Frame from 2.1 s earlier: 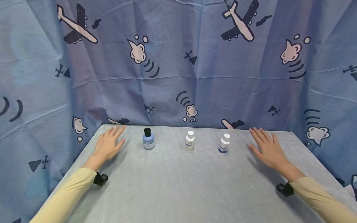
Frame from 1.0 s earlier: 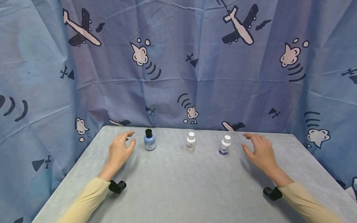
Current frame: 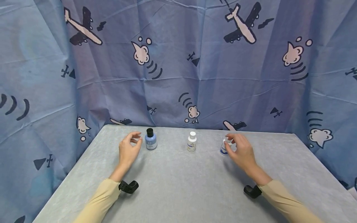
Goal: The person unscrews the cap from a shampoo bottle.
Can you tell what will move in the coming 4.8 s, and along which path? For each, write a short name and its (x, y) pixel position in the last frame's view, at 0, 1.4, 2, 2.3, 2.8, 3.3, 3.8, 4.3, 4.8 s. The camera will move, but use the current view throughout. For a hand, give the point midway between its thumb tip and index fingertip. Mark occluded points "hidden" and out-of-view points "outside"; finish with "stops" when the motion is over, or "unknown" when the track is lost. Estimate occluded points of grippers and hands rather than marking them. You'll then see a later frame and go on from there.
black bottle cap: (150, 133) (150, 133) (150, 132) (150, 132) (150, 132) (152, 133) (154, 131) (156, 132) (160, 131)
left hand: (147, 135) (153, 138) (155, 139) (156, 139) (156, 140) (157, 141) (159, 140) (160, 142) (163, 140)
right hand: (232, 140) (202, 137) (196, 135) (192, 135) (186, 136) (184, 135) (181, 134) (178, 133) (173, 131)

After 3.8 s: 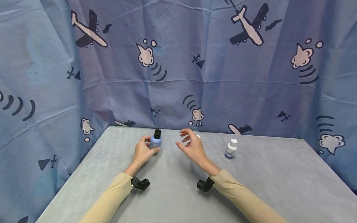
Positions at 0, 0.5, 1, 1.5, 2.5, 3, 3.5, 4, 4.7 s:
black bottle cap: (157, 134) (159, 134) (163, 134) stops
left hand: (162, 143) (163, 144) (166, 143) stops
right hand: (184, 137) (182, 136) (176, 133) (174, 132) (171, 134) stops

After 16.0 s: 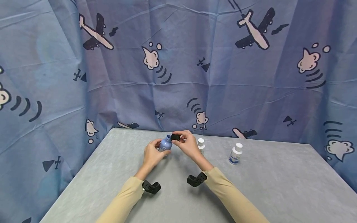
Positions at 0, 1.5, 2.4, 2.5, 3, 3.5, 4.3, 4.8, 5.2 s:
black bottle cap: (176, 138) (175, 146) (174, 152) stops
left hand: (173, 145) (169, 146) (169, 146) (169, 146) (168, 146) (167, 149) (181, 156) (191, 156) (197, 154)
right hand: (179, 137) (180, 146) (181, 152) (181, 152) (182, 152) (183, 152) (194, 156) (207, 156) (217, 150)

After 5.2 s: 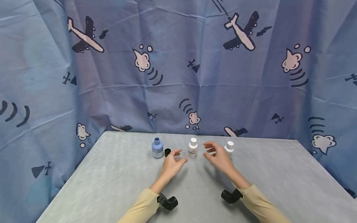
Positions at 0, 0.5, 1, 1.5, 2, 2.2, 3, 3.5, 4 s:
left hand: (190, 154) (192, 147) (197, 147) stops
right hand: (209, 149) (209, 145) (208, 142) (208, 142) (207, 143) (206, 142) (202, 139) (199, 139) (198, 140)

